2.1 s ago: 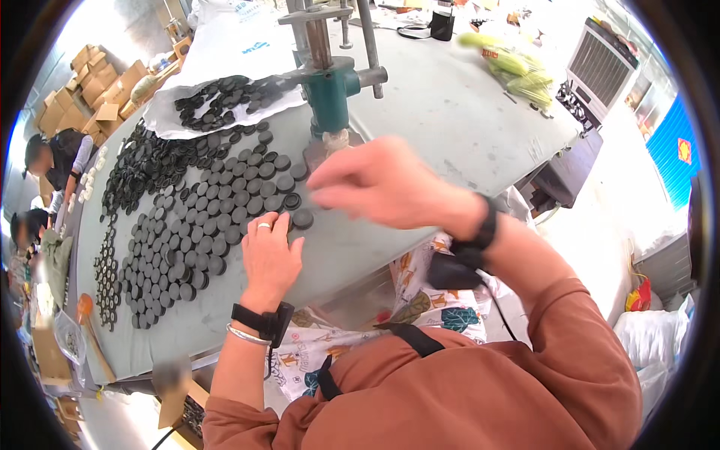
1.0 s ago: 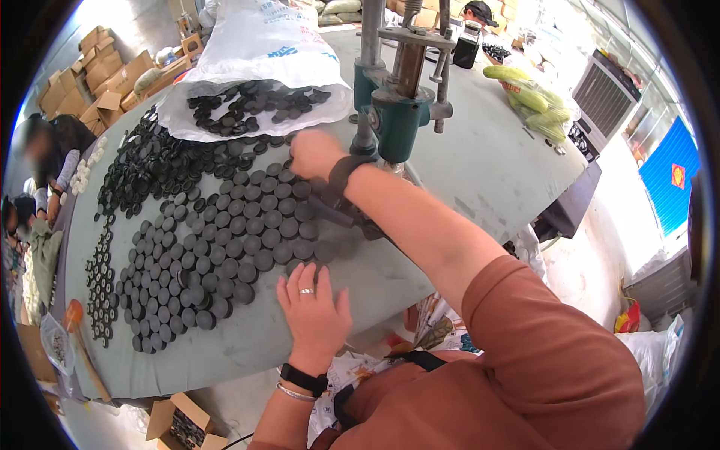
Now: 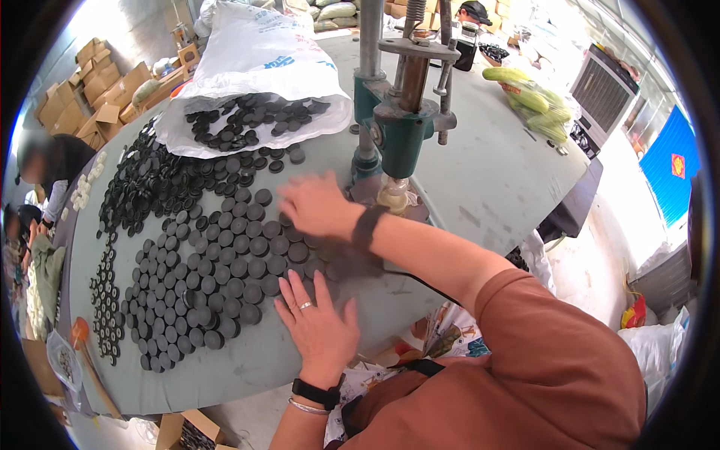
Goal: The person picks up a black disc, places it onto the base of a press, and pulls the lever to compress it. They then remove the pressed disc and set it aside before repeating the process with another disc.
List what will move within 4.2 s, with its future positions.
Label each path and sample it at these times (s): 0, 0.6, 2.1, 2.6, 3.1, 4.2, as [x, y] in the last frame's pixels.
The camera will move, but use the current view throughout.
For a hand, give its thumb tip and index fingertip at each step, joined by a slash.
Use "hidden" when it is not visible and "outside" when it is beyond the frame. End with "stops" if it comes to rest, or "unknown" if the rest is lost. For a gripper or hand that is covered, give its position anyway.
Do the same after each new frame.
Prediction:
black disc: hidden hidden hidden hidden [340, 276] [355, 213]
left hand: [350, 304]/[314, 275] [354, 304]/[319, 277] [357, 300]/[328, 276] [362, 328]/[360, 314] [339, 297]/[326, 275] [362, 221]/[341, 197]
right hand: [287, 210]/[285, 195] [307, 203]/[307, 196] [196, 275]/[180, 278] [269, 330]/[275, 317] [518, 104]/[515, 102] outside

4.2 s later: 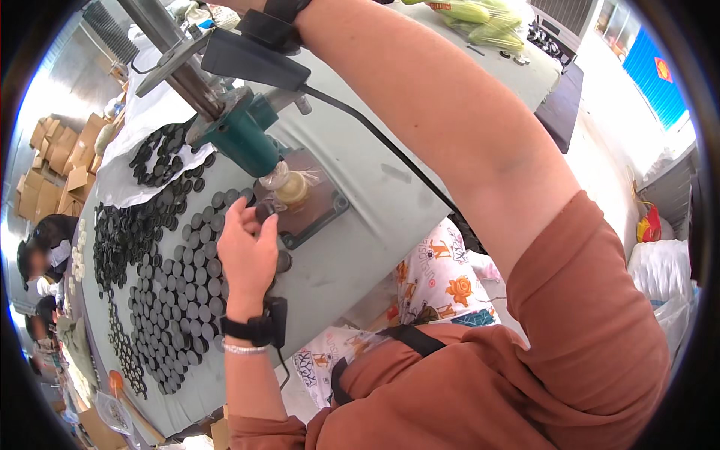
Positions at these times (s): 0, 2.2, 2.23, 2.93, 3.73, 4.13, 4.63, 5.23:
metal press lever with red knob: hidden [263, 31] [262, 30] [346, 146] [259, 24] [258, 24] [252, 20] [310, 91]
black disc: hidden [280, 194] [282, 192] [295, 153] stops
black disc: hidden hidden hidden hidden [267, 265] [282, 197] [284, 192] [279, 196]
left hand: [271, 218]/[247, 200] [293, 195]/[257, 174] [293, 193]/[257, 171] [280, 233]/[250, 216] [274, 274]/[257, 251] [289, 201]/[257, 184] [296, 187]/[270, 171] [294, 188]/[257, 174]
right hand: outside outside outside [374, 230]/[387, 230] outside outside outside [266, 17]/[289, 14]

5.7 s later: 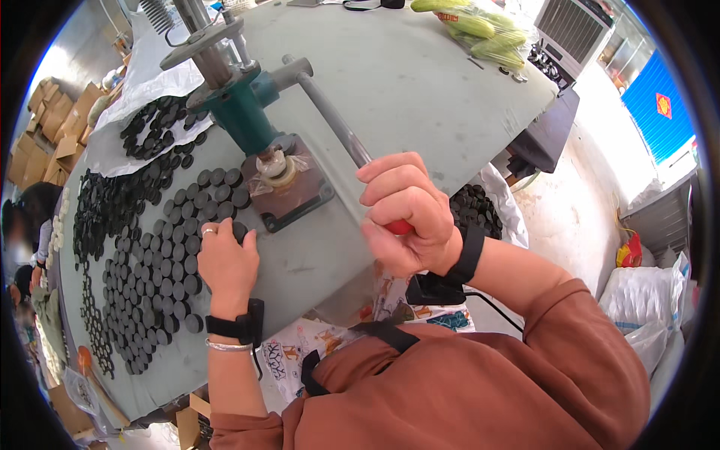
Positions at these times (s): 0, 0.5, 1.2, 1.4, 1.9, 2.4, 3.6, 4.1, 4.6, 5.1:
metal press lever with red knob: [341, 129] [308, 39] [280, 47] [283, 50] [320, 74] [334, 120] [286, 23] [318, 59] [338, 129] [319, 29]
black disc: [238, 232] [242, 217] [269, 177] [266, 180] [328, 156] stops
black disc: hidden hidden hidden hidden hidden hidden [266, 172] [266, 175] [288, 146] [288, 146]
left hand: [249, 236]/[228, 222] [247, 227]/[233, 221] [283, 178]/[248, 156] [283, 172]/[244, 150] [268, 198]/[235, 175] [234, 228]/[216, 212] [288, 168]/[247, 148] [289, 171]/[237, 146] [237, 209]/[217, 199] [243, 201]/[220, 187]
right hand: [364, 219]/[377, 219] outside outside outside [357, 110]/[357, 107] [362, 211]/[372, 206] outside [340, 56]/[346, 46] [360, 212]/[377, 212] [301, 34]/[329, 21]

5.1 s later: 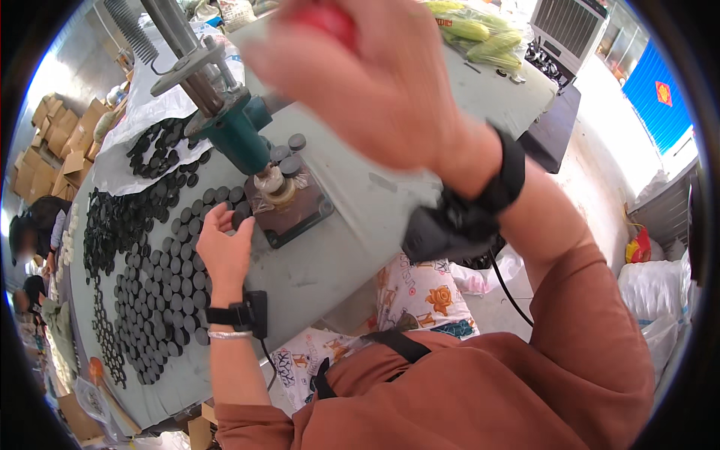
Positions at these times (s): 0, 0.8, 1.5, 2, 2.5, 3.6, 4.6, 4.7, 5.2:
metal press lever with red knob: [295, 62] [275, 45] [327, 146] [322, 132] [262, 29] [275, 47] [289, 78] [277, 42] [257, 22]
black disc: [240, 220] [267, 191] [275, 190] stops
black disc: hidden hidden hidden [237, 211] [243, 209] [264, 194] [283, 158] stops
black disc: hidden hidden hidden hidden hidden hidden [226, 202] [225, 205] [268, 192]
left hand: [248, 218]/[225, 205] [286, 187]/[257, 169] [238, 214]/[217, 208] [239, 215]/[228, 199] [249, 213]/[232, 199] [287, 187]/[254, 168] [236, 207]/[220, 198] [234, 205]/[216, 197] [287, 186]/[252, 168]
right hand: [278, 68]/[304, 53] outside [358, 227]/[370, 229] [349, 201]/[357, 194] outside outside [285, 59]/[300, 48] outside outside

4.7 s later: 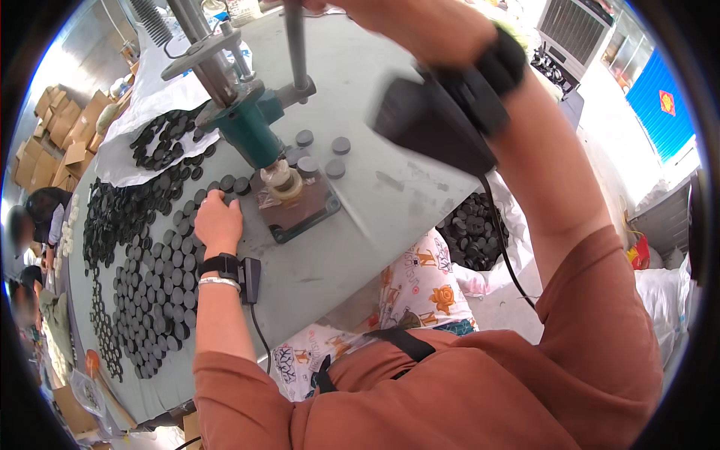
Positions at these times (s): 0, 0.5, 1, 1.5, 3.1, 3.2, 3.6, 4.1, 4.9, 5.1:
metal press lever with red knob: [295, 36] [272, 16] [321, 60] [341, 142] [309, 68] [312, 78] [343, 133] [343, 146] [305, 36] [303, 37]
black disc: [229, 199] [274, 187] [273, 189] [293, 159] stops
black disc: hidden hidden hidden [223, 200] [283, 188] [283, 189] [279, 192] [298, 176] stops
black disc: hidden hidden hidden hidden hidden hidden hidden hidden [234, 193] [264, 204]
left hand: [239, 199]/[220, 191] [294, 182]/[258, 163] [294, 185]/[249, 163] [235, 199]/[218, 185] [293, 183]/[268, 166] [294, 183]/[268, 165] [292, 188]/[252, 163] [281, 198]/[245, 170] [238, 198]/[230, 189] [264, 212]/[253, 199]
right hand: outside outside [281, 43]/[292, 21] [363, 216]/[380, 218] outside/[293, 12] [276, 11]/[302, 24] [372, 196]/[381, 196] [369, 224]/[384, 230] outside outside

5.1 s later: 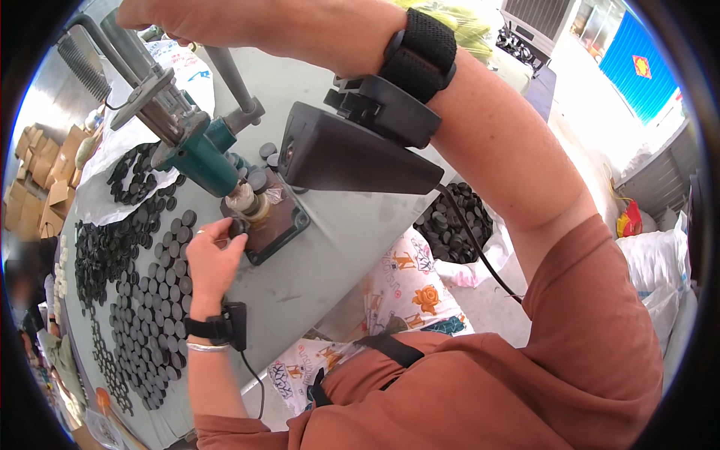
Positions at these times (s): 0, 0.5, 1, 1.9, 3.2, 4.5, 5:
metal press lever with red knob: [226, 67] [227, 71] [227, 67] [256, 140] [235, 88] hidden hidden
black disc: [237, 227] [242, 224] [243, 211] [251, 206] [248, 205] [270, 270] [253, 263]
left hand: [238, 235]/[226, 223] [248, 230]/[216, 209] [256, 209]/[222, 192] [252, 217]/[216, 197] [258, 218]/[231, 215] [280, 280]/[264, 255] [238, 269]/[250, 259]
right hand: [144, 8]/[189, 34] [136, 9]/[181, 18] [133, 13]/[174, 22] [294, 178]/[301, 175] [134, 2]/[141, 6] unknown

